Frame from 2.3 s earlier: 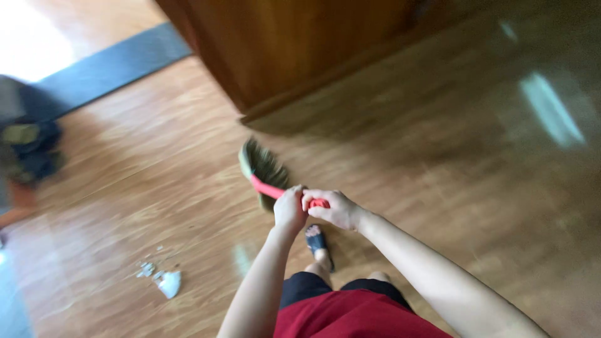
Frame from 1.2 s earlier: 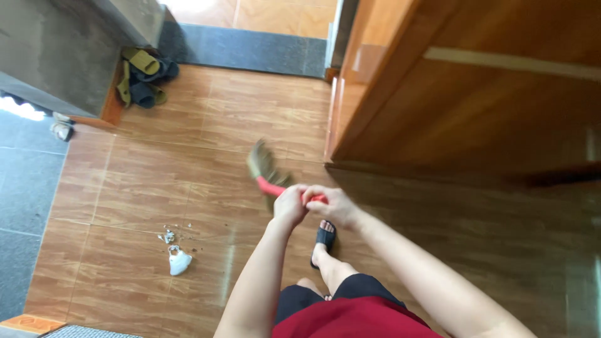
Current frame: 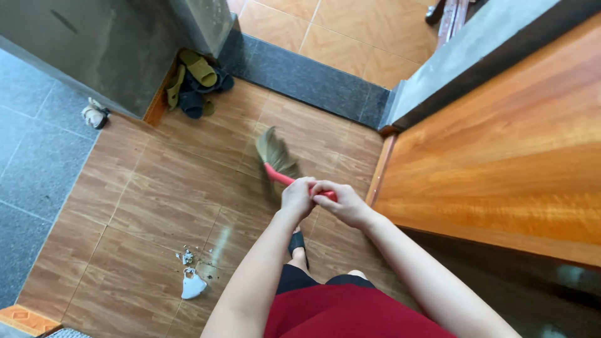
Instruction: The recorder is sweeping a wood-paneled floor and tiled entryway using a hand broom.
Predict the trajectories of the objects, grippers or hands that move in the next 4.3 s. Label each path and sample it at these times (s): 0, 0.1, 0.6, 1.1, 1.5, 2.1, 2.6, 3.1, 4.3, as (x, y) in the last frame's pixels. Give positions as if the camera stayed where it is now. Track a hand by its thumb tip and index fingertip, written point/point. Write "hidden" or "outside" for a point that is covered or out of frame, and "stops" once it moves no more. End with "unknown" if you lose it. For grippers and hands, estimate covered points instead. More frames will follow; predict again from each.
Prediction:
straw broom with red handle: (279, 177) (243, 184) (238, 108) outside (230, 16) (157, 43) (202, 52) (114, 93) (65, 79)
left hand: (320, 197)/(319, 189) (291, 197)/(289, 190) (297, 92)/(299, 78) (278, 16)/(281, 12) (260, 48)/(256, 44) (235, 30)/(228, 28) (254, 63)/(251, 58) (188, 66)/(183, 61) (119, 63)/(112, 55)
right hand: (316, 197)/(314, 196) (286, 198)/(285, 197) (290, 77)/(286, 81) (278, 10)/(272, 4) (253, 24)/(248, 26) outside/(213, 6) (234, 58)/(233, 57) (160, 51)/(161, 55) (81, 55)/(83, 57)

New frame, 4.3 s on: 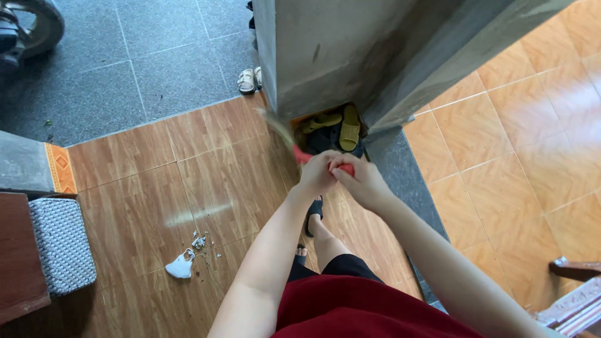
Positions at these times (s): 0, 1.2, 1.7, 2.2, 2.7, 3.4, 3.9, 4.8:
straw broom with red handle: (300, 155) (148, 68) (60, 144) outside (125, 314) (61, 95) (89, 121) (294, 302)
white face mask: (179, 267) (179, 267) (179, 267) (179, 267) (179, 267) (35, 106) (126, 101) (126, 101)
left hand: (342, 170)/(343, 160) (206, 74)/(205, 70) (123, 116)/(111, 109) (175, 302)/(167, 316) (186, 301)/(175, 316) (153, 185)/(143, 193) (186, 201)/(175, 209) (296, 270)/(291, 279)
right hand: (336, 170)/(334, 167) (181, 56)/(180, 56) (86, 112)/(61, 105) (179, 310)/(172, 323) (120, 259)/(110, 266) (62, 76)/(51, 80) (105, 127)/(101, 134) (288, 256)/(279, 265)

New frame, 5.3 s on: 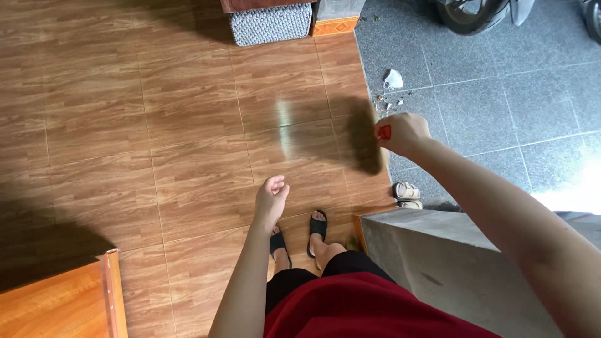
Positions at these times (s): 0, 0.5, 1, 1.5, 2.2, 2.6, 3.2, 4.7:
straw broom with red handle: (375, 133) (374, 137) outside outside (380, 190) (375, 142) (10, 192) outside
left hand: (286, 185)/(281, 176) (288, 196)/(281, 185) (149, 300)/(136, 290) (157, 319)/(155, 312) (286, 235)/(284, 228) (281, 218)/(279, 209) (134, 163)/(111, 165) outside
right hand: (375, 143)/(373, 135) (317, 160)/(325, 152) outside (167, 333)/(161, 322) (383, 200)/(379, 193) (357, 175)/(352, 166) (77, 188)/(49, 187) outside

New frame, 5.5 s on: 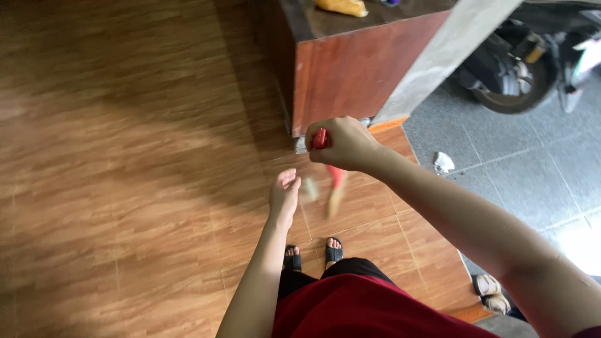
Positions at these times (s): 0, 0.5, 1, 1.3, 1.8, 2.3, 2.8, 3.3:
straw broom with red handle: (335, 176) (183, 233) (383, 177) (477, 170) (472, 197) (185, 308) (129, 246) (157, 57)
left hand: (298, 178)/(295, 172) (222, 218)/(218, 210) (326, 197)/(323, 191) (380, 195)/(377, 190) (347, 208)/(343, 201) (211, 263)/(212, 258) (170, 237)/(177, 229) (168, 129)/(174, 130)
right hand: (317, 154)/(314, 143) (246, 227)/(240, 221) (426, 175)/(419, 167) (493, 175)/(488, 168) (425, 184)/(423, 174) (238, 294)/(226, 296) (185, 209)/(171, 213) (202, 52)/(192, 47)

